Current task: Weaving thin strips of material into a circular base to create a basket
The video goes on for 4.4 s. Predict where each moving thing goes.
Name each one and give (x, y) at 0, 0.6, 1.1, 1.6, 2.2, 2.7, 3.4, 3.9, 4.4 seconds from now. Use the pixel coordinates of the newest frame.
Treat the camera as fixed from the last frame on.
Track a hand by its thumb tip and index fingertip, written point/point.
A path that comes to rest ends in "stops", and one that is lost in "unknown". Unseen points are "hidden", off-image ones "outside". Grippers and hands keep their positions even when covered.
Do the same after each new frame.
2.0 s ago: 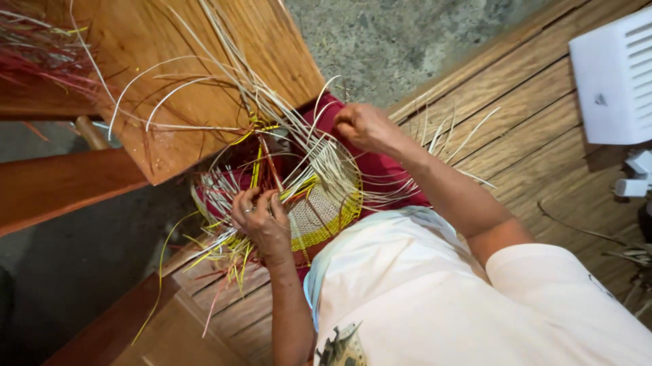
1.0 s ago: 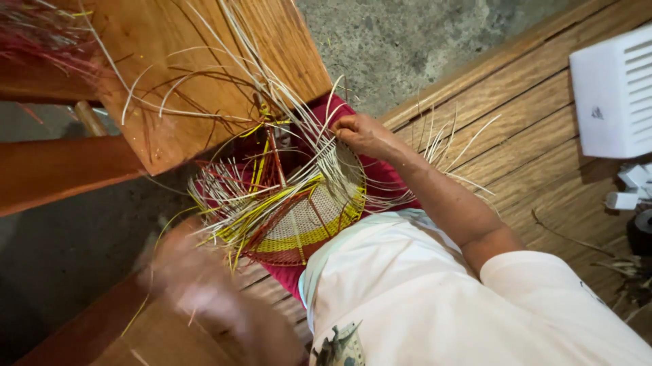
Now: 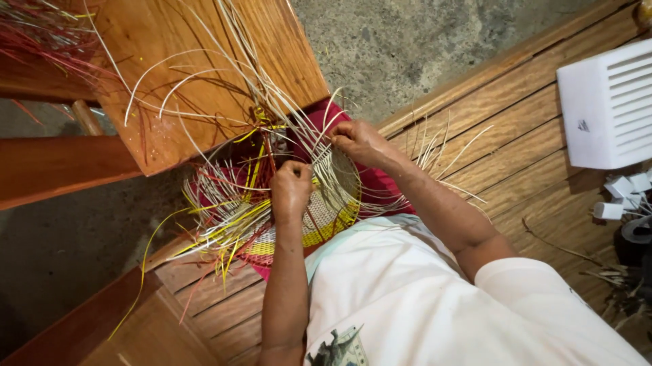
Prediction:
right hand: (335, 144)/(330, 146) (349, 163)/(339, 143) (319, 179)/(310, 183) (314, 24)/(323, 27) (348, 160)/(335, 145) (276, 149)/(284, 140) (379, 100)/(380, 106) (334, 138)/(330, 137) (333, 140)/(329, 136)

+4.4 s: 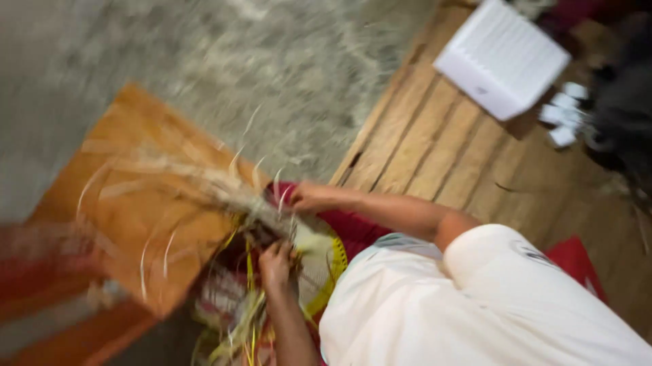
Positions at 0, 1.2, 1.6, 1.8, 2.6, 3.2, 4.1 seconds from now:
right hand: (292, 214)/(289, 213) (289, 241)/(290, 238) (288, 240)/(293, 235) (282, 239)/(286, 233) (290, 241)/(293, 233) (271, 237)/(287, 233) (291, 240)/(297, 231)

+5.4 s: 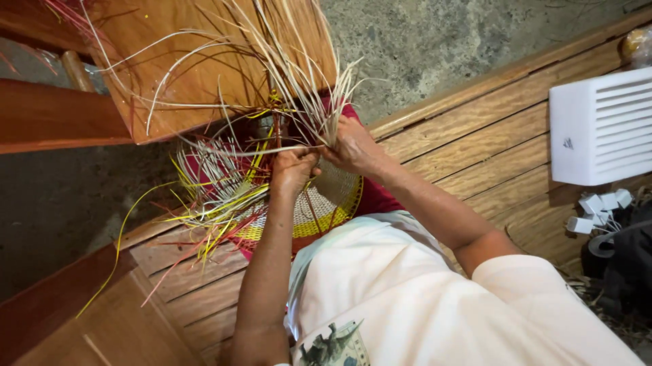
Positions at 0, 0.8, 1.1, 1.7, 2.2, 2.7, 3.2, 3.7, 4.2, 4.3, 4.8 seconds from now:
left hand: (318, 157)/(322, 155) (313, 155)/(315, 152) (310, 157)/(303, 146) (307, 158)/(310, 144) (309, 154)/(309, 145) (308, 151)/(308, 145) (312, 149)/(308, 144) (318, 154)/(310, 148) (319, 156)/(309, 149) (314, 159)/(310, 148) (308, 161)/(304, 146)
right hand: (320, 152)/(325, 144) (316, 141)/(328, 137) (317, 143)/(323, 136) (308, 150)/(327, 145) (318, 155)/(329, 148) (319, 155)/(331, 148) (328, 161)/(333, 151) (328, 160)/(328, 155) (322, 152)/(338, 144) (322, 153)/(339, 145) (316, 142)/(332, 138)

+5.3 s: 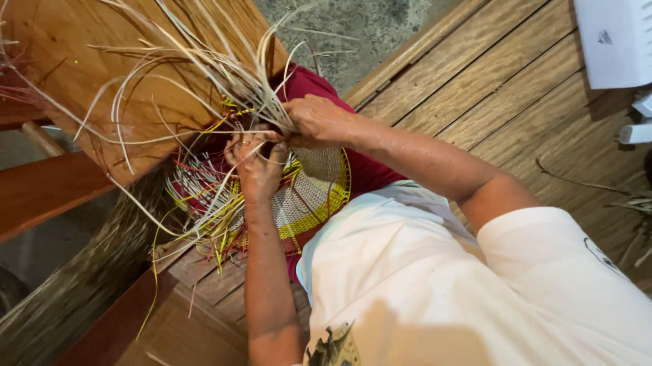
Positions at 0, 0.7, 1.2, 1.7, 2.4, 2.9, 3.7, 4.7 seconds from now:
right hand: (293, 148)/(295, 132) (287, 140)/(302, 133) (292, 147)/(299, 137) (289, 138)/(297, 133) (286, 132)/(297, 125) (294, 134)/(299, 130) (283, 140)/(290, 134) (296, 150)/(300, 145)

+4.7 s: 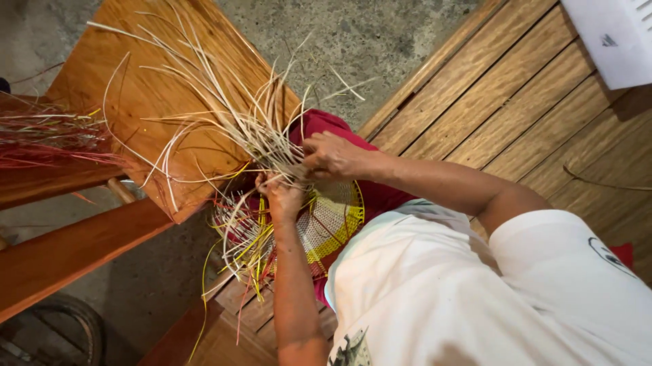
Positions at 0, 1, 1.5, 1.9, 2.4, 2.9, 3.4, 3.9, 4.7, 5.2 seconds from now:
left hand: (299, 170)/(292, 171) (306, 170)/(294, 171) (312, 169)/(296, 166) (306, 167)/(298, 170) (307, 167)/(297, 172) (303, 168)/(297, 175) (310, 168)/(293, 165) (310, 163)/(299, 164) stops
right hand: (310, 179)/(313, 174) (314, 174)/(321, 166) (294, 163)/(300, 157) (313, 172)/(318, 165) (309, 168)/(311, 163) (316, 174)/(311, 167) (292, 162)/(298, 156) (303, 165)/(309, 159) (307, 169)/(307, 162) (290, 157)/(301, 149)

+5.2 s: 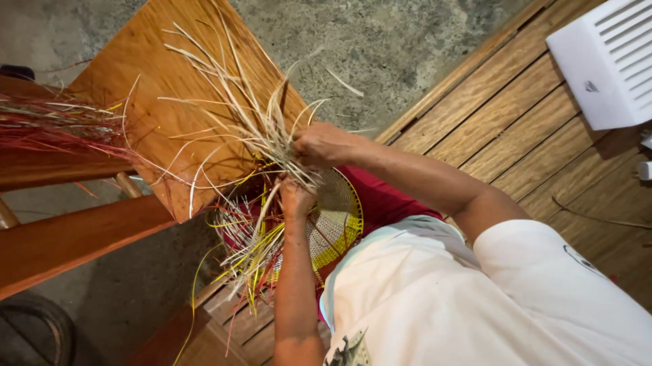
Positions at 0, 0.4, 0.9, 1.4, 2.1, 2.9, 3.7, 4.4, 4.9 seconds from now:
left hand: (314, 172)/(309, 175) (315, 171)/(311, 170) (312, 170)/(303, 172) (312, 186)/(304, 186) (302, 182)/(298, 182) (311, 178)/(296, 182) (312, 176)/(306, 172) (310, 176)/(306, 173) (306, 179)/(306, 175)
right hand: (301, 166)/(311, 160) (313, 171)/(313, 168) (314, 173)/(315, 171) (321, 174)/(323, 170) (316, 174)/(314, 171) (299, 160)/(303, 157) (317, 160)/(318, 160) (311, 173)/(313, 168) (313, 164)/(314, 162)

